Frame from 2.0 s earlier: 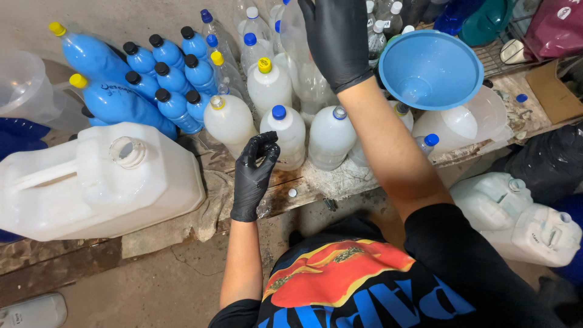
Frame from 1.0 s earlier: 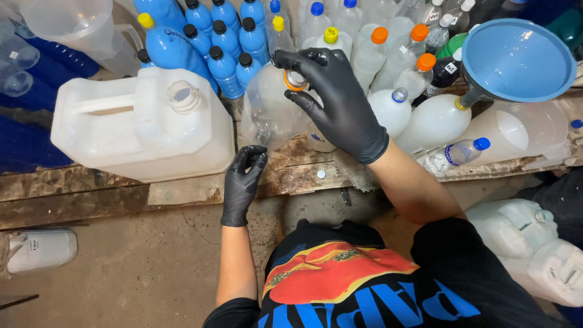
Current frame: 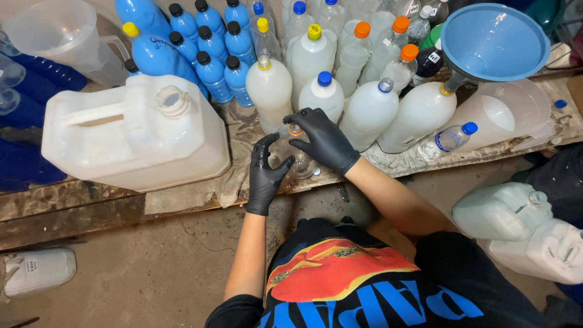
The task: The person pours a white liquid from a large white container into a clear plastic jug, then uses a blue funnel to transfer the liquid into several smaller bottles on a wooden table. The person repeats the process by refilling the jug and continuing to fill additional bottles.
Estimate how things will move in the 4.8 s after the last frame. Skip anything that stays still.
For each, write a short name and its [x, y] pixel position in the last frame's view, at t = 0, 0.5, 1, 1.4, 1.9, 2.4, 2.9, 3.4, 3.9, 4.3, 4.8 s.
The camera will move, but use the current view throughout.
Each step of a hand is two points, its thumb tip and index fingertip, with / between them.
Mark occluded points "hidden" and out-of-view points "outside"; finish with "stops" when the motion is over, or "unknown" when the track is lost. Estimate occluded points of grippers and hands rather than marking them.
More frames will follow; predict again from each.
blue plastic funnel: [493, 44] [493, 44] [493, 44] [493, 44] [473, 48] [475, 41] [474, 41] [475, 38] [479, 32] [473, 38] [480, 40]
left hand: [294, 156]/[276, 136] [302, 155]/[277, 127] [306, 155]/[281, 125] [391, 137]/[382, 110] [456, 95]/[443, 75] [446, 88]/[445, 78] [445, 89]/[443, 81] [455, 86]/[453, 75] [459, 82]/[455, 71] [457, 86]/[450, 76] [463, 87]/[457, 78]
right hand: [290, 142]/[287, 122] [286, 139]/[286, 103] [303, 139]/[310, 102] [393, 123]/[405, 98] [465, 102]/[473, 98] [467, 93]/[465, 94] [470, 91]/[464, 96] [466, 95]/[471, 96] [466, 94]/[472, 86] [452, 97]/[461, 94] [465, 101]/[476, 96]

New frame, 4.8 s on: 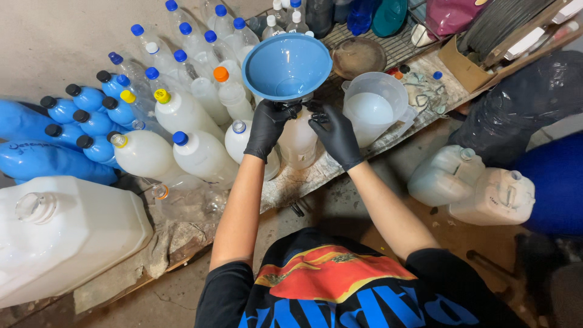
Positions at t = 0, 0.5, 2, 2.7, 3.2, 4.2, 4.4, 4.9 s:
blue plastic funnel: [287, 67] [283, 68] [280, 70] [271, 66] [291, 101] [171, 201] [142, 196] [108, 166]
clear plastic measuring jug: [373, 107] [372, 106] [433, 102] [343, 169] [321, 174] [244, 243] [228, 254] [221, 246]
left hand: [303, 106]/[297, 98] [299, 108]/[293, 101] [296, 107]/[292, 100] [296, 102]/[285, 100] [315, 147]/[308, 133] [208, 239]/[197, 211] [188, 232]/[172, 202] [171, 190]/[149, 168]
right hand: [306, 119]/[313, 112] [396, 107]/[413, 102] [489, 108]/[502, 93] [382, 169]/[388, 150] [355, 176]/[358, 160] [263, 258]/[273, 233] [247, 272]/[259, 247] [241, 263]/[251, 240]

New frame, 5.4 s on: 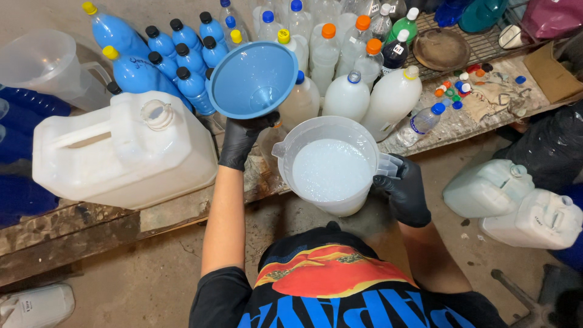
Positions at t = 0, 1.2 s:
blue plastic funnel: [253, 81] [268, 88]
clear plastic measuring jug: [330, 166] [392, 96]
left hand: [278, 115]/[264, 99] [283, 116]/[276, 112]
right hand: [369, 174]/[375, 155] [486, 84]/[473, 64]

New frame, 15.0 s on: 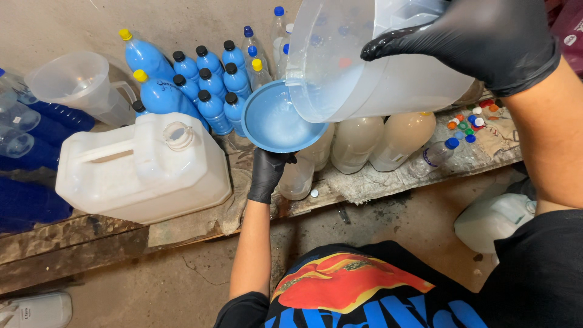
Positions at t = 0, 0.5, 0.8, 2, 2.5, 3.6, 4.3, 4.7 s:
clear plastic measuring jug: hidden [362, 63] [345, 62] [340, 44] [339, 39] [339, 39] [336, 41] [340, 37]

